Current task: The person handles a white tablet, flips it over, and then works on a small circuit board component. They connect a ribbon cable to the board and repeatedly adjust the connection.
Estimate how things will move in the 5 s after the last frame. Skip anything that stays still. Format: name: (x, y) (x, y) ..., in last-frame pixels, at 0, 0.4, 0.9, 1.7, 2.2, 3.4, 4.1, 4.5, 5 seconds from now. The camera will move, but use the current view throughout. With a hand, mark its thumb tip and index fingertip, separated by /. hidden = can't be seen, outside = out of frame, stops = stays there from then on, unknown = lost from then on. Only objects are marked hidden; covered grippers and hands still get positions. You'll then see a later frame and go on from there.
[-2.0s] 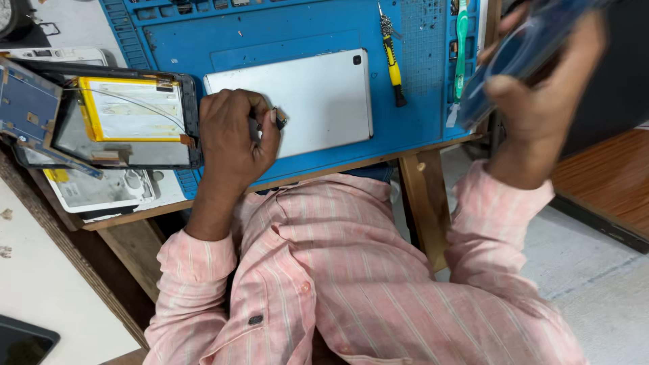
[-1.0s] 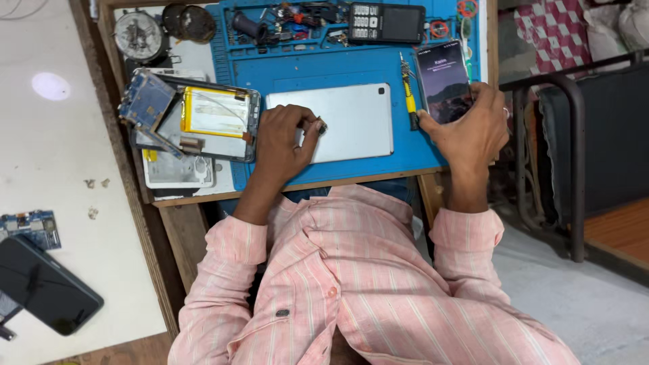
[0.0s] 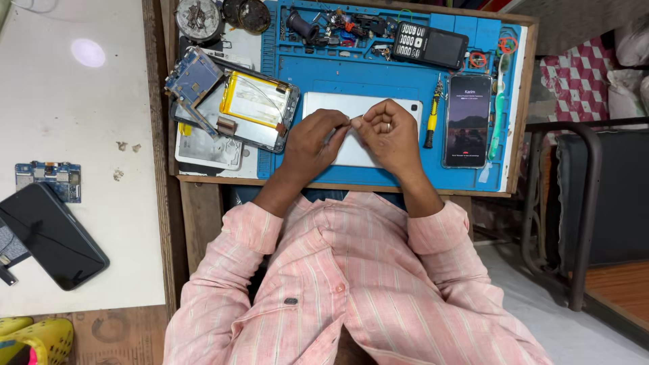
small green circuit board: (345, 124) (352, 126) (352, 127) (348, 134) (345, 136) (334, 125) (332, 123) (332, 121) (319, 138)
small dark connector with flex tail: hidden hidden hidden hidden hidden (355, 130) (364, 123) (365, 121) (364, 116)
left hand: (346, 128)/(344, 121) (355, 137)/(353, 112) (355, 137)/(356, 113) (354, 139)/(353, 124) (350, 140)/(348, 126) (328, 128)/(339, 110) (313, 127)/(327, 95) (315, 123)/(328, 109) (344, 125)/(343, 115)
right hand: (355, 122)/(366, 120) (359, 123)/(356, 124) (359, 128)/(361, 124) (353, 136)/(355, 135) (349, 139)/(353, 137) (375, 124)/(372, 122) (390, 116)/(385, 113) (390, 116)/(381, 114) (376, 123)/(381, 119)

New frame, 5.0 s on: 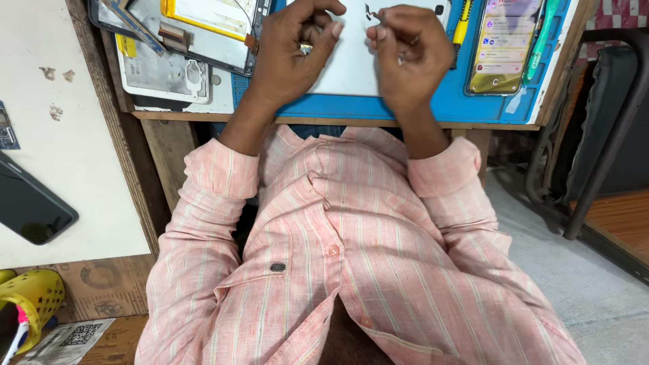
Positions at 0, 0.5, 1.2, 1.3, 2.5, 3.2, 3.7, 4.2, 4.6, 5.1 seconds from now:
orange ribbon cable with white tape: (377, 15) (351, 36) (351, 46) stops
small dark connector with flex tail: (368, 12) hidden hidden hidden hidden hidden (375, 16) (391, 10) (401, 8) (379, 13)
left hand: (339, 26)/(339, 10) (344, 38)/(343, 32) (345, 39)/(345, 35) (346, 38)/(346, 32) (346, 49)/(349, 30) (346, 45)/(350, 28) (341, 44)/(351, 25) (339, 45)/(349, 30) stops
right hand: (384, 23)/(393, 17) (354, 44)/(355, 38) (363, 36)/(363, 23) (358, 34)/(360, 25) (357, 32)/(359, 22) (360, 28)/(361, 16) (390, 19)/(381, 12) (409, 10)/(398, 6) (419, 8)/(407, 5) (391, 17)/(383, 9)

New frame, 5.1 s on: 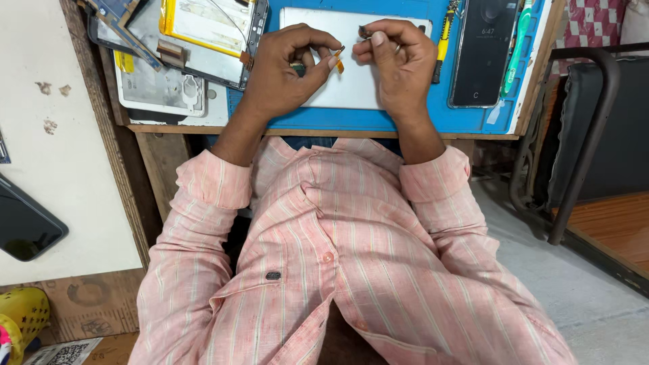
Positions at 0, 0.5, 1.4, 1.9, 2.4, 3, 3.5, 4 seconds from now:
small green circuit board: (298, 69) (297, 69) (298, 69) (297, 70) (296, 69) (304, 69) (314, 51) (325, 44)
small dark connector with flex tail: (365, 32) (343, 48) (347, 47) (348, 47) hidden hidden (345, 49) (345, 49)
left hand: (333, 62)/(336, 46) (333, 62)/(336, 46) (330, 64)/(340, 47) (324, 67)/(339, 50) (327, 63)/(335, 55) (332, 60)/(339, 39) (322, 52)/(327, 12) (322, 41)/(329, 29)
right hand: (375, 36)/(368, 28) (352, 46)/(347, 39) (348, 52)/(355, 41) (347, 53)/(352, 35) (346, 56)/(348, 45) (363, 43)/(370, 36) (322, 205)/(325, 210) (488, 14)/(488, 6)

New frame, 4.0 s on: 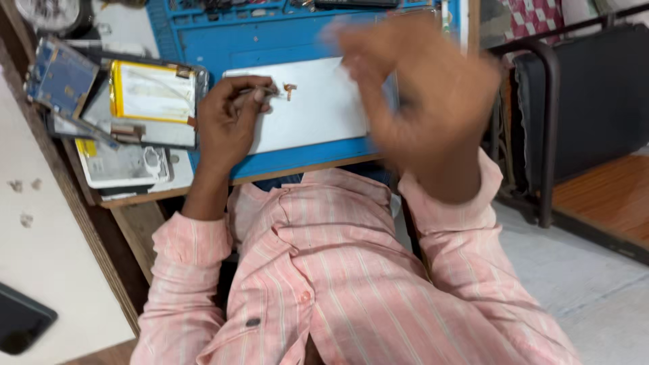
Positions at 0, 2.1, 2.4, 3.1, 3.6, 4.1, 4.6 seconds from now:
black keypad phone: (355, 3) hidden (285, 62) (270, 64) stops
small green circuit board: (264, 92) (269, 88) (271, 90) (278, 92) stops
left hand: (260, 90)/(264, 79) (271, 105)/(261, 75) (271, 106)/(262, 75) (272, 105)/(275, 89) (270, 96)/(270, 85) (276, 95)/(265, 91) (266, 89)/(266, 89)

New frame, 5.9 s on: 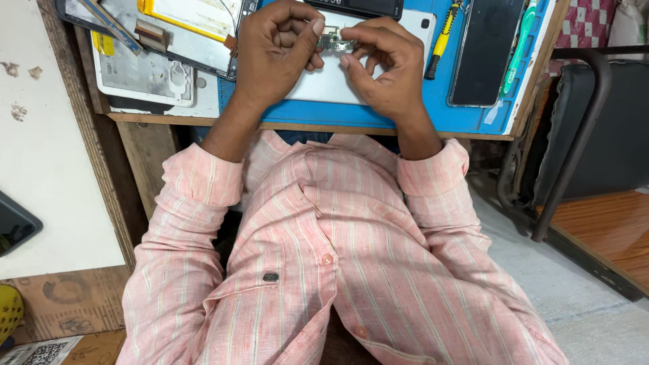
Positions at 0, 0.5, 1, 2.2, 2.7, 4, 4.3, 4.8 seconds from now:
small green circuit board: (336, 42) (335, 44) (338, 37) (340, 26) (348, 25) (337, 19) (335, 14) (338, 11)
left hand: (319, 26)/(320, 22) (321, 24)/(320, 28) (322, 23)/(322, 29) (343, 50)/(343, 10) (339, 37)/(331, 23) (337, 36)/(334, 9) (333, 29)/(329, 10) (334, 29)/(333, 11)
right hand: (347, 56)/(347, 37) (343, 53)/(350, 37) (347, 45)/(352, 34) (360, 22)/(362, 25) (368, 26)/(360, 19) (363, 34)/(366, 25) (360, 28)/(362, 18) (361, 27)/(366, 7)

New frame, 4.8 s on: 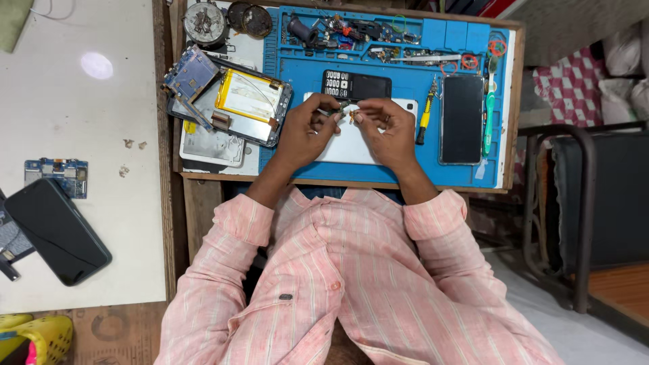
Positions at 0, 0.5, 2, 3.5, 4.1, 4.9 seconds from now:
left hand: (338, 118)/(336, 107) (335, 121)/(331, 104) (324, 108)/(331, 97) (342, 126)/(344, 115) stops
right hand: (358, 115)/(360, 104) (359, 117)/(361, 105) (355, 119)/(347, 108) (366, 127)/(361, 117) (358, 123)/(363, 115) (354, 125)/(356, 115)

